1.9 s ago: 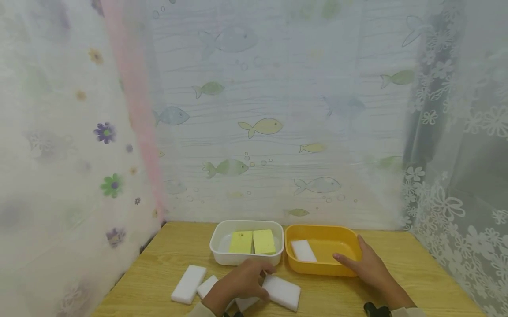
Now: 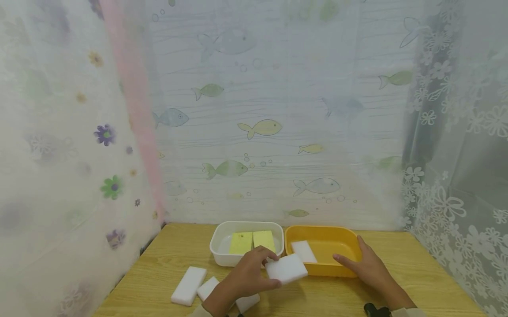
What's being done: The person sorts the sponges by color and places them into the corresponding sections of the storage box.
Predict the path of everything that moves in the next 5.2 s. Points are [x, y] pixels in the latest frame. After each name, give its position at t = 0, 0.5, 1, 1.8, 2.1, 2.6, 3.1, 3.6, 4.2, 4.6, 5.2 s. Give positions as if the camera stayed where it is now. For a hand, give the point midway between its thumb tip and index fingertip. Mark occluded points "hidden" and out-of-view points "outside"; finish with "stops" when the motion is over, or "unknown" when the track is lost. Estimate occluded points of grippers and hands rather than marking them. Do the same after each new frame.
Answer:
white rectangular sponge: [286, 269] [284, 262] [285, 250] [287, 205] [289, 210] [297, 214] [302, 220] [303, 231] [304, 240] [304, 242] [302, 244]
left hand: [278, 272] [279, 266] [283, 254] [284, 211] [285, 213] [291, 216] [296, 222] [300, 232] [300, 241] stops

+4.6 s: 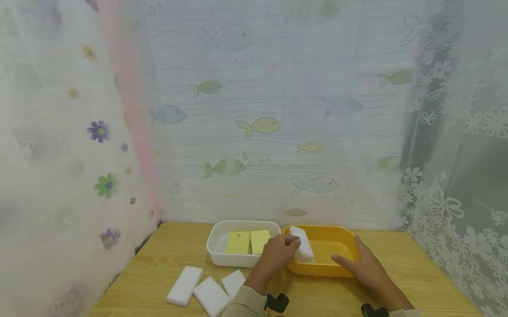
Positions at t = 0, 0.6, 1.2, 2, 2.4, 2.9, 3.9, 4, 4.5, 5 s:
left hand: [298, 240] [295, 243] [292, 246] [299, 250] [300, 259] [301, 252] [271, 249] [266, 250] [246, 254] [241, 268]

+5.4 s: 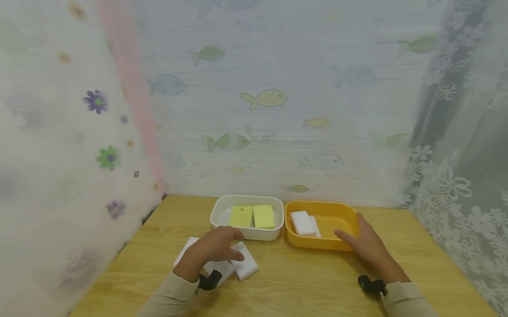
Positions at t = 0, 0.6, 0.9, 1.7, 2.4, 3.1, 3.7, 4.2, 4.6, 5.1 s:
white rectangular sponge: [244, 262] [244, 265] [244, 268] [249, 266] [266, 250] [281, 232] [297, 221] [306, 218] [319, 217] [328, 215]
left hand: [242, 249] [241, 256] [243, 258] [247, 251] [253, 243] [268, 234] [284, 225] [294, 222] [310, 222] [319, 223]

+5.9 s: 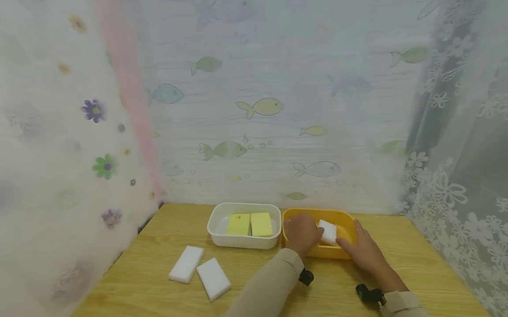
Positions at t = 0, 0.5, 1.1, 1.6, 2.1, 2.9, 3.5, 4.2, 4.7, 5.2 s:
white rectangular sponge: [327, 232] [324, 233] [321, 234] [326, 234] [322, 235] [317, 235] stops
left hand: [315, 233] [312, 237] [311, 237] [316, 240] [311, 240] [299, 228] [292, 224] [266, 229] [233, 229] [205, 226]

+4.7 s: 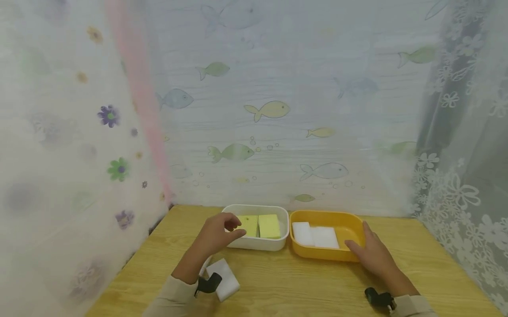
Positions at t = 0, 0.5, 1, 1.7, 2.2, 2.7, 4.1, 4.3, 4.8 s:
white rectangular sponge: [196, 263] [196, 263] [196, 263] [196, 264] [197, 262] [202, 258] [218, 260] [224, 265] [238, 268]
white rectangular sponge: [224, 278] [224, 278] [224, 278] [224, 278] [224, 278] [227, 277] [232, 284] [232, 284] [246, 287]
left hand: [241, 229] [213, 226] [199, 233] [198, 248] [197, 249] [196, 245] [208, 250] [212, 254] [224, 259]

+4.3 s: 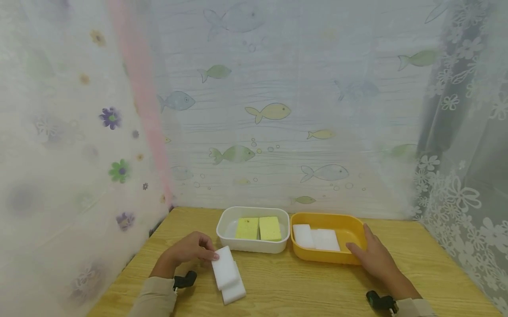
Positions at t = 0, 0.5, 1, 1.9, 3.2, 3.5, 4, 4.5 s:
white rectangular sponge: [225, 267] [239, 271] [255, 272] [288, 255] [317, 227] [323, 230] [325, 234] [324, 234]
white rectangular sponge: [233, 289] [246, 289] [264, 293] [273, 288] stops
left hand: [213, 256] [224, 261] [241, 262] [272, 244] [306, 215] [314, 217] [317, 222] [313, 222]

